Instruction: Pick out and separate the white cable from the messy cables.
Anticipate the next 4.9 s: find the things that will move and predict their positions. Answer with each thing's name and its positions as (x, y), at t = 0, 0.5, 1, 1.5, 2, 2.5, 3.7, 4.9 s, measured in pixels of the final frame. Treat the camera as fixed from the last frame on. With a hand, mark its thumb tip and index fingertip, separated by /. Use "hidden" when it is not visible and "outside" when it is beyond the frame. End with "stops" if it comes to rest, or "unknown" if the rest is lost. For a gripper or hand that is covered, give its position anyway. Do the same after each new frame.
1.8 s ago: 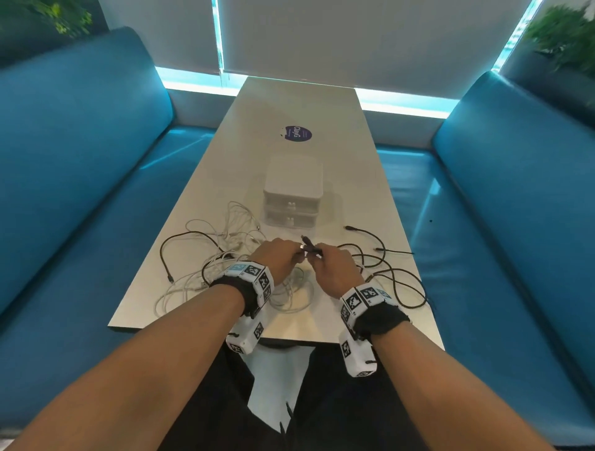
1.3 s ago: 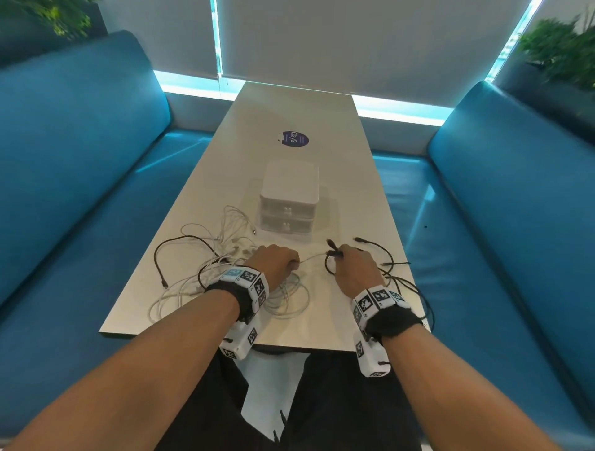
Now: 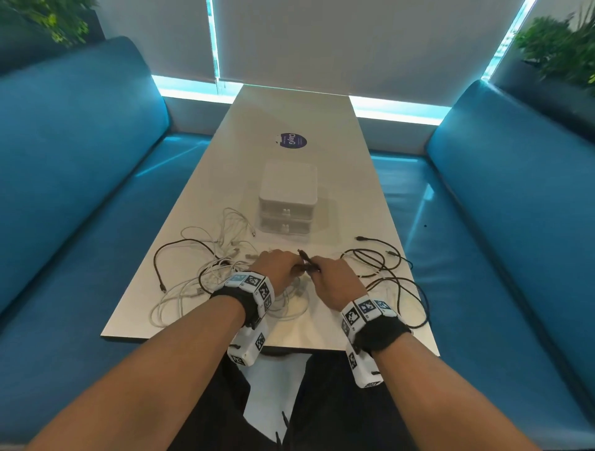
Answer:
bunch of black and white cables: (383, 272) (385, 265) (384, 263) (386, 252) (385, 261) stops
tangle of white cables: (228, 260) (227, 259) (226, 259) (233, 252) (256, 273) (256, 276) (279, 287) (226, 277)
left hand: (299, 264)/(300, 270) (296, 263)/(298, 268) (300, 266)/(297, 270) (282, 250)/(285, 254) (243, 230)/(250, 223) (242, 237)/(245, 236) (310, 237)/(301, 235) (298, 274)/(293, 277)
right hand: (311, 268)/(309, 269) (331, 264)/(332, 267) (330, 270)/(331, 273) (356, 255)/(359, 256) (320, 268)/(324, 272) (310, 263)/(313, 270) (319, 237)/(310, 253) (317, 262)/(321, 269)

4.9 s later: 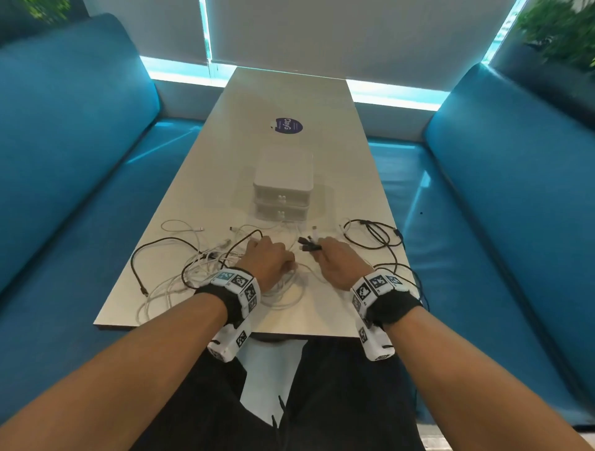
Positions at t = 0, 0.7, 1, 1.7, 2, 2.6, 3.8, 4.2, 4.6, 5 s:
tangle of white cables: (221, 265) (220, 261) (215, 260) (213, 259) (211, 257) (214, 260) (279, 284) (285, 285) stops
black cable: (164, 239) (164, 239) (164, 239) (164, 239) (164, 239) (164, 239) (182, 236) (187, 235) stops
left hand: (294, 262)/(289, 265) (293, 256)/(294, 263) (295, 247)/(295, 254) (303, 247)/(300, 251) (300, 249)/(289, 256) (311, 246)/(302, 248) (291, 242)/(288, 245) (299, 243)/(294, 246) (286, 244)/(289, 245) (292, 246)/(293, 242)
right hand: (313, 249)/(317, 256) (321, 252)/(324, 253) (311, 252)/(315, 256) (326, 244)/(325, 243) (328, 256)/(326, 257) (324, 249)/(322, 250) (364, 252)/(360, 250) (316, 248)/(316, 249) (349, 245)/(345, 237) (310, 247)/(308, 246)

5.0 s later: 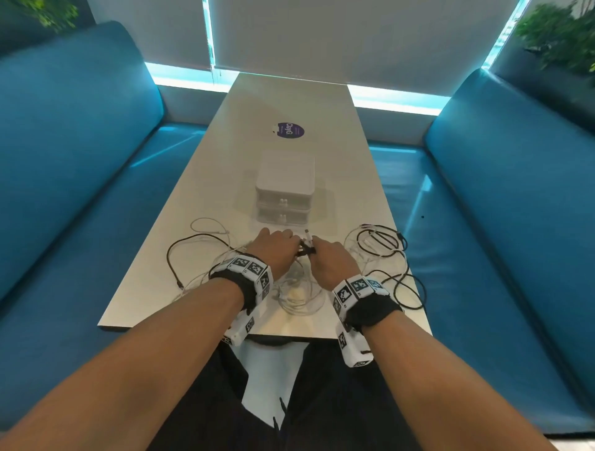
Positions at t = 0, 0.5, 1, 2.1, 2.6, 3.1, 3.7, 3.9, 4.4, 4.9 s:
tangle of white cables: (288, 288) (291, 287) (290, 286) (286, 287) (230, 266) (280, 285) (283, 285) (225, 265) stops
left hand: (293, 249)/(294, 245) (295, 254)/(293, 248) (285, 252)/(292, 248) (279, 262)/(296, 262) (298, 291)/(288, 290) (294, 247)/(307, 248) (309, 248)/(298, 254) (320, 258)/(311, 264) (305, 259)/(298, 265) (301, 257)/(296, 263)
right hand: (311, 250)/(310, 249) (326, 249)/(322, 241) (327, 247)/(328, 240) (360, 255)/(360, 251) (328, 265)/(328, 269) (323, 265)/(323, 269) (330, 248)/(322, 261) (320, 248)/(316, 260) (323, 254)/(327, 258) (318, 245)/(321, 246)

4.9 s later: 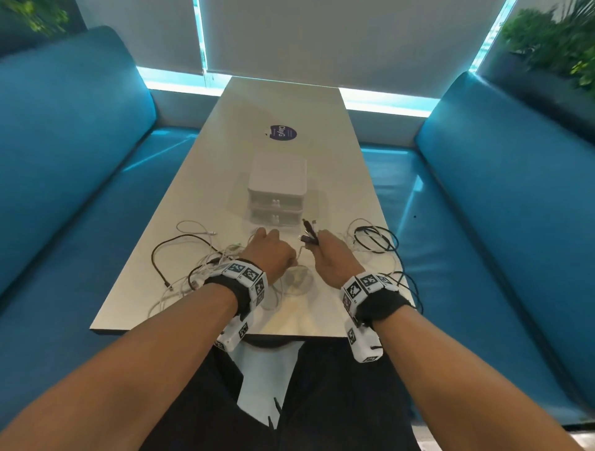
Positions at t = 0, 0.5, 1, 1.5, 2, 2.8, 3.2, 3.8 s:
tangle of white cables: (214, 264) (210, 263) (206, 265) (206, 266) (202, 266) (198, 267) stops
left hand: (294, 257)/(289, 262) (299, 268)/(293, 275) (298, 259)/(289, 260) (296, 255)/(290, 256) (291, 257)/(286, 261) (281, 256)/(278, 259) (283, 254)/(292, 256) (285, 261)/(284, 262)
right hand: (310, 244)/(313, 246) (304, 248)/(304, 254) (320, 255)/(323, 257) (303, 260)/(306, 267) (337, 250)/(339, 252) (343, 254)/(341, 254) (307, 257)/(305, 258) (319, 248)/(319, 248)

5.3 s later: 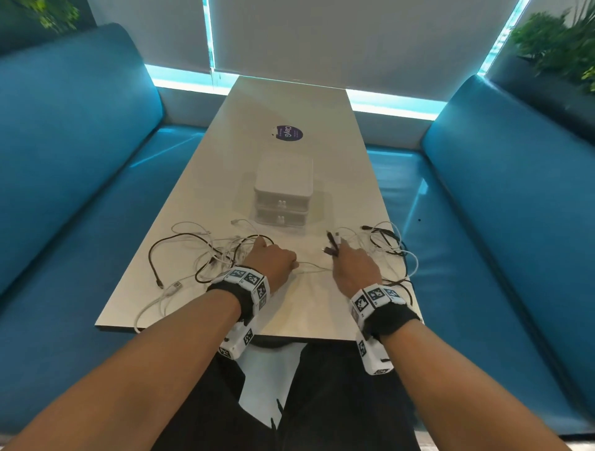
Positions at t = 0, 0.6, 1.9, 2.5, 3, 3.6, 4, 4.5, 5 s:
bunch of black and white cables: (389, 251) (385, 250) (376, 254) (407, 260) (401, 261) (384, 264) (381, 265) stops
tangle of white cables: (214, 260) (220, 260) (226, 259) (223, 255) (269, 266) (268, 268) (275, 276) (277, 278) (281, 286)
black cable: (178, 234) (186, 236) (191, 238) (182, 242) (179, 243) (182, 244) (189, 241) stops
left hand: (290, 259)/(287, 269) (287, 259)/(283, 267) (285, 258)/(291, 268) (288, 253)/(292, 255) (257, 250)/(274, 240) (252, 242)/(262, 226) (266, 250)/(271, 247) (268, 248)/(277, 243) (284, 250)/(290, 249)
right hand: (337, 255)/(337, 251) (358, 265)/(355, 266) (311, 266)/(311, 265) (360, 262)/(359, 252) (355, 268)/(360, 270) (318, 259)/(322, 256) (309, 263)/(314, 269) (305, 260)/(307, 267) (316, 241)/(307, 256)

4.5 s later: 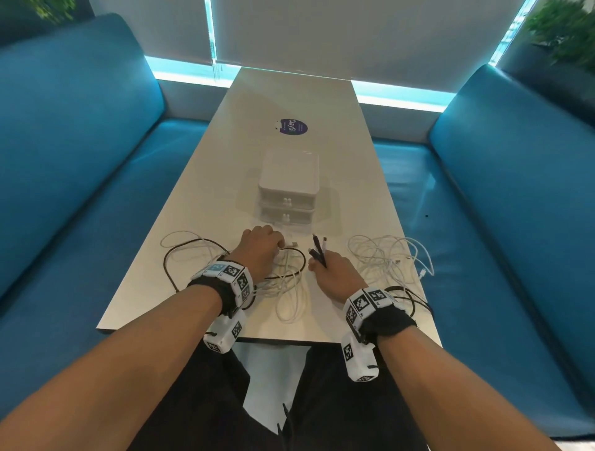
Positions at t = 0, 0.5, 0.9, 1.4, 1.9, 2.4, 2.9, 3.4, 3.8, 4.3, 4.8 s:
bunch of black and white cables: (390, 266) (390, 262) (393, 261) (399, 262) (381, 258) (365, 254) (389, 244) (381, 252) (399, 254) (395, 251) (382, 256)
tangle of white cables: (283, 279) (287, 288) (293, 294) (277, 285) (280, 283) (276, 288) (280, 271) (291, 275) (295, 270) (285, 254) (237, 245)
black cable: (193, 240) (195, 241) (200, 241) (196, 241) (194, 241) (195, 241) (189, 238) (207, 239) (206, 239) (198, 243) (206, 249)
left hand: (273, 248)/(283, 242) (290, 250)/(297, 249) (295, 264)/(304, 263) (279, 261)/(276, 263) (288, 257)/(282, 262) (286, 258)/(279, 258) (278, 256)/(282, 261) (288, 258)/(286, 263) (285, 261)/(287, 266) (271, 253)/(276, 261) (287, 255)/(291, 259)
right hand: (312, 260)/(313, 268) (324, 240)/(314, 256) (322, 250)/(319, 258) (339, 251)/(342, 253) (312, 260)/(313, 270) (305, 278)/(305, 281) (345, 252)/(348, 253) (321, 261)/(322, 257) (337, 246)/(340, 245) (340, 254)/(340, 253) (308, 261)/(310, 262)

